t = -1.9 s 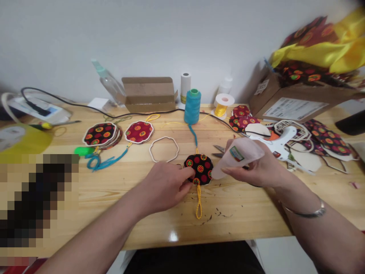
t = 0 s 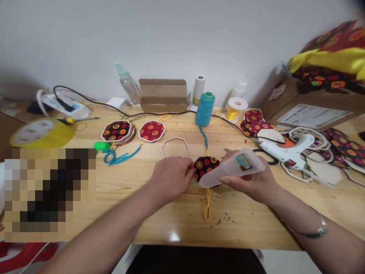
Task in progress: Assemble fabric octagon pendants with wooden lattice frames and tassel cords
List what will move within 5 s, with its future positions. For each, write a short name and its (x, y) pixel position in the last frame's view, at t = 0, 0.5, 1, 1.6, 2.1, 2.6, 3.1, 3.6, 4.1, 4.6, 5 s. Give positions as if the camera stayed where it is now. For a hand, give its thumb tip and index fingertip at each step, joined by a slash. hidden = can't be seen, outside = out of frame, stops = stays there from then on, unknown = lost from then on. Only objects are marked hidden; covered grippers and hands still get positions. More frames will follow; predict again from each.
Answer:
translucent glue bottle: (235, 166) (228, 162) (232, 155) (231, 155) (229, 158) (231, 154) (232, 154) (228, 160) (228, 160) (229, 160) (229, 165)
left hand: (192, 167)/(192, 171) (191, 167)/(192, 171) (192, 168)/(192, 171) (192, 169)/(192, 172) (192, 169)/(191, 172) (191, 168)/(191, 172) (192, 168)/(192, 173) (192, 168)/(192, 172) (192, 168)/(192, 172) (187, 160)/(186, 162) (182, 155)/(178, 155)
right hand: (219, 179)/(225, 169) (214, 172)/(218, 163) (215, 161)/(226, 160) (216, 161)/(225, 160) (214, 163)/(222, 159) (216, 160)/(228, 159) (216, 158)/(228, 160) (212, 166)/(219, 160) (212, 166)/(220, 161) (214, 169)/(222, 164) (214, 178)/(220, 168)

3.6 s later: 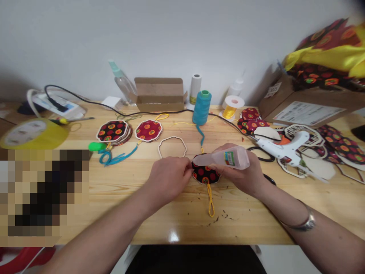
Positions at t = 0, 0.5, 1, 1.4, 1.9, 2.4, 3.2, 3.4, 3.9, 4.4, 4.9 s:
translucent glue bottle: (225, 158) (224, 158) (226, 159) (225, 163) (253, 148) (252, 118) (241, 126) stops
wooden octagon outline frame: (172, 150) (172, 150) (172, 150) (172, 150) (169, 149) (171, 147) (170, 147) (173, 147) (190, 148) (206, 162) (212, 163)
left hand: (190, 168)/(190, 171) (190, 167)/(190, 171) (184, 159)/(184, 161) (179, 154)/(176, 155) (177, 154)/(175, 159) (177, 156)/(176, 162) (177, 154)/(175, 159) (181, 154)/(179, 159) (195, 163)/(197, 163) (211, 187)/(215, 183) (196, 154)/(196, 151)
right hand: (209, 165)/(217, 158) (209, 165)/(217, 159) (211, 168)/(219, 163) (212, 177)/(217, 166) (227, 150)/(234, 137) (243, 138)/(244, 125) (232, 134)/(235, 122) (234, 141)/(245, 125) (255, 160)/(250, 164) (215, 163)/(222, 176) (218, 160)/(227, 168)

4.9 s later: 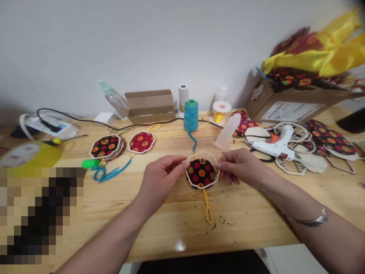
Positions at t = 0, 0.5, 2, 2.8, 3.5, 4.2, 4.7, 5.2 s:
left hand: (188, 162)/(188, 159) (191, 166)/(191, 165) (195, 184)/(196, 166) (194, 183)/(197, 165) (198, 186)/(190, 150) stops
right hand: (211, 166)/(220, 172) (213, 166)/(216, 170) (212, 166)/(205, 162) (213, 166)/(206, 165) (213, 174)/(208, 157) (212, 180)/(205, 158) stops

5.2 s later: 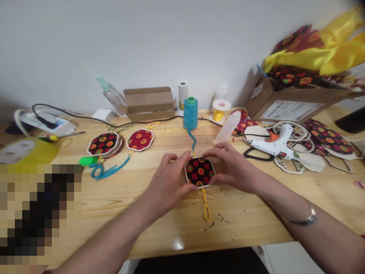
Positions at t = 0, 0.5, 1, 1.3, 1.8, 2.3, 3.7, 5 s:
right hand: (210, 178)/(203, 157) (210, 178)/(203, 158) (210, 176)/(203, 157) (211, 176)/(202, 156) (210, 177)/(201, 156) (209, 178)/(202, 155) (209, 182)/(198, 161) (209, 185)/(197, 161)

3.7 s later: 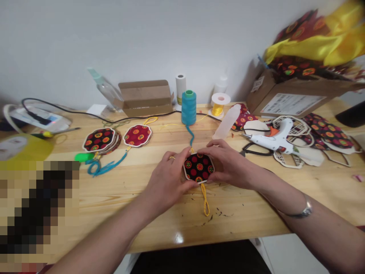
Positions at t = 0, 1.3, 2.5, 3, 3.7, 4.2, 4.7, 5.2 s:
left hand: (196, 182)/(191, 148) (197, 182)/(192, 148) (197, 184)/(192, 148) (196, 181)/(193, 146) (196, 177)/(193, 145) (198, 175)/(192, 141) (199, 176)/(191, 140) (202, 182)/(193, 142)
right hand: (207, 177)/(196, 157) (207, 180)/(195, 156) (212, 179)/(200, 147) (212, 180)/(200, 148) (212, 159)/(203, 145) (212, 155)/(205, 153) (208, 156)/(214, 161) (207, 158)/(215, 161)

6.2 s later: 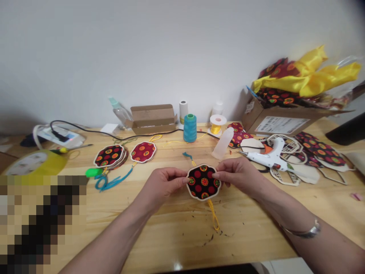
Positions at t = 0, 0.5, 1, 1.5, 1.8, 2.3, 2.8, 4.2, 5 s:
black fabric pendant with yellow loop and teal tassel: (204, 182) (203, 175) (200, 169) (199, 177) (199, 179) stops
left hand: (192, 178)/(192, 179) (185, 175)/(188, 172) (183, 181)/(193, 177) (190, 186)/(190, 189) (190, 189)/(191, 193) (191, 193)/(191, 196) (189, 194)/(190, 196) (198, 194)/(196, 170) (195, 194)/(196, 176)
right hand: (210, 176)/(216, 181) (213, 172)/(215, 176) (217, 169)/(210, 167) (213, 176)/(212, 178) (214, 179)/(214, 182) (207, 193)/(198, 164) (207, 192)/(197, 167) (211, 192)/(198, 166) (208, 192)/(202, 175)

